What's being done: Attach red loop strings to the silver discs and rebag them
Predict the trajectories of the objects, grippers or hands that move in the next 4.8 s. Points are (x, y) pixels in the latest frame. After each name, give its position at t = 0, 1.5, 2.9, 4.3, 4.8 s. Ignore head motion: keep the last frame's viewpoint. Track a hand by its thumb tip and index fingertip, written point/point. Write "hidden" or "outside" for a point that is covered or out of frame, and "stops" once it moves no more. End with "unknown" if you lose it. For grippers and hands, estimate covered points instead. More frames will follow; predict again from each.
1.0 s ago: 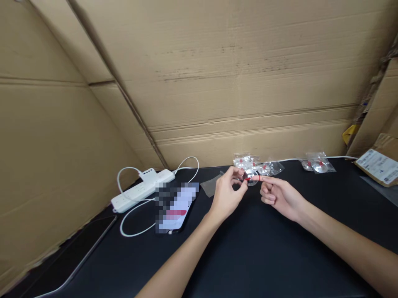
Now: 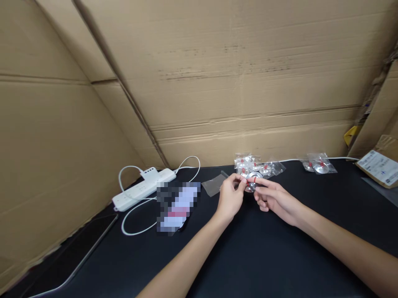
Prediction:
pair of silver discs with red loops: (251, 183) (253, 179) (257, 181) (260, 178) (255, 183)
left hand: (247, 179)/(247, 183) (251, 180)/(250, 183) (255, 184)/(256, 189) (258, 182)/(261, 187) (252, 180)/(259, 182)
right hand: (256, 189)/(249, 180) (254, 199)/(245, 186) (253, 189)/(258, 196) (258, 187)/(262, 193) (256, 191)/(256, 199)

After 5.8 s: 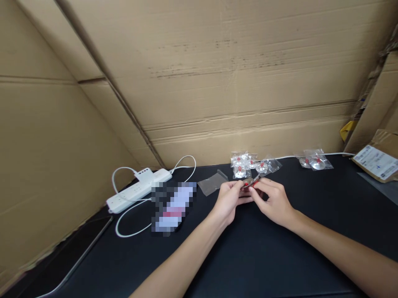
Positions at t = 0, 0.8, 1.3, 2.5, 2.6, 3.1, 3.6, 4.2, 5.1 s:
left hand: (247, 182)/(251, 186) (245, 182)/(248, 187) (243, 184)/(249, 188) (256, 187)/(256, 175) (258, 188)/(258, 177) (260, 189)/(258, 178) (253, 182)/(251, 177) (248, 178)/(248, 176) (253, 180)/(247, 181)
right hand: (252, 189)/(249, 194) (253, 184)/(255, 195) (256, 180)/(252, 186) (253, 184)/(261, 197) (255, 180)/(261, 196) (257, 176)/(259, 175) (250, 198)/(246, 178) (254, 181)/(254, 182) (252, 198)/(253, 187)

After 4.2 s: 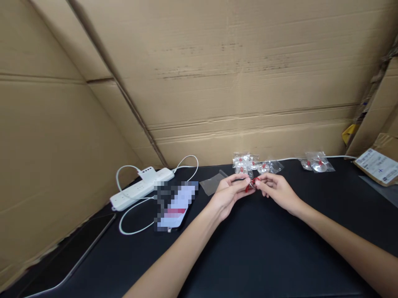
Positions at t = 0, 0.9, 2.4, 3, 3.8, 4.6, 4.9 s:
pair of silver discs with red loops: (252, 184) (253, 188) (255, 185) (258, 182) (259, 179) (254, 188) (253, 191)
clear plastic bag: (213, 183) (213, 183) (213, 183) (231, 182) (248, 197) (254, 201) (254, 203)
left hand: (251, 179)/(250, 177) (255, 182)/(249, 182) (254, 179)/(255, 184) (232, 188)/(229, 177) (252, 186)/(256, 184) (264, 199)/(265, 183) (265, 198)/(265, 186)
right hand: (256, 183)/(256, 183) (253, 199)/(255, 188) (260, 187)/(260, 188) (262, 179)/(265, 180) (262, 179)/(264, 178) (259, 188)/(261, 188) (258, 192)/(259, 191)

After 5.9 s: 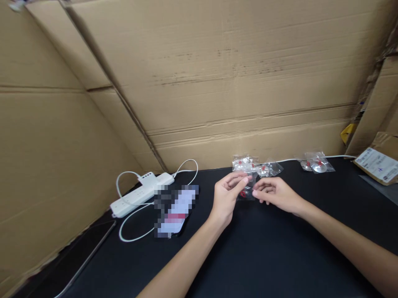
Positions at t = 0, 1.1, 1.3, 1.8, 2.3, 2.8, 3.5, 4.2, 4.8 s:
pair of silver discs with red loops: (246, 192) (257, 195) (255, 190) (255, 197) (259, 198) (258, 197) (259, 203) (257, 198) (271, 168)
clear plastic bag: (247, 187) (257, 190) (256, 186) (257, 191) (259, 193) (257, 194) (260, 200) (258, 195) (272, 163)
left hand: (249, 179)/(248, 175) (254, 185)/(252, 185) (249, 180)/(247, 182) (251, 182)/(249, 182) (248, 180)/(247, 177) (249, 186)/(251, 186) (257, 188)/(257, 191) (251, 185)/(250, 184) (243, 172)/(243, 170)
right hand: (253, 193)/(254, 192) (260, 184)/(259, 183) (263, 179)/(261, 180) (262, 181)/(262, 178) (264, 179)/(262, 178) (263, 180)/(269, 177) (257, 191)/(258, 190) (264, 184)/(265, 186) (277, 169)/(280, 165)

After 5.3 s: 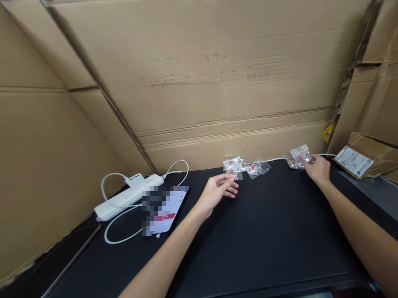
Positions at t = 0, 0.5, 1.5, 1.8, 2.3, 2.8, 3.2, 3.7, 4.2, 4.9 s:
clear plastic bag: (258, 169) (258, 169) (255, 176) (243, 182) (235, 181) (236, 181) (240, 181) (232, 184) (211, 183) (203, 183)
silver disc: (252, 171) (252, 171) (255, 175) (238, 187) (230, 184) (231, 178) (238, 180) (244, 183) (251, 180) (244, 188)
silver disc: (254, 171) (254, 171) (255, 175) (239, 187) (231, 185) (233, 180) (240, 182) (245, 184) (252, 181) (245, 188)
left hand: (237, 179)/(237, 179) (238, 182)/(238, 183) (239, 179)/(239, 178) (238, 180)/(240, 178) (232, 175)/(233, 177) (233, 178)/(233, 174) (238, 179)/(234, 177) (231, 175)/(228, 180) (199, 181)/(198, 178) (243, 184)/(245, 184)
right hand: (303, 160)/(306, 158) (303, 158)/(311, 153) (259, 163)/(260, 169) (253, 170)/(255, 174) (251, 174)/(247, 175) (245, 185)/(242, 182) (246, 183)/(244, 181) (250, 179)/(250, 182) (255, 175)/(256, 179) (246, 180)/(248, 186)

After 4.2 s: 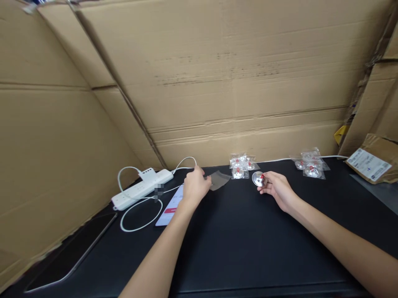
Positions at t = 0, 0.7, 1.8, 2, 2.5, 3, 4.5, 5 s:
silver disc: (258, 179) (250, 186) (238, 178) (238, 178) (237, 187) (238, 187) (241, 192) (241, 191)
silver disc: (259, 180) (252, 186) (255, 181) (252, 183) (256, 189) stops
red loop string: hidden hidden (240, 178) (238, 177) (238, 188) (237, 188) (239, 194) (246, 189)
red loop string: (262, 177) (255, 183) hidden hidden (260, 186) (258, 188) (257, 189) (267, 177)
left hand: (206, 177)/(205, 174) (250, 182)/(252, 183) (244, 181)/(240, 177) (243, 181)/(240, 178) (237, 186)/(240, 178) (235, 187)/(239, 192) (237, 188)/(239, 198) (245, 189)/(248, 190)
right hand: (262, 174)/(263, 178) (253, 178)/(254, 184) (252, 182)/(256, 182) (256, 184)/(255, 185) (257, 187)/(255, 188) (262, 188)/(260, 193) (263, 189)/(258, 194) (267, 179)/(264, 177)

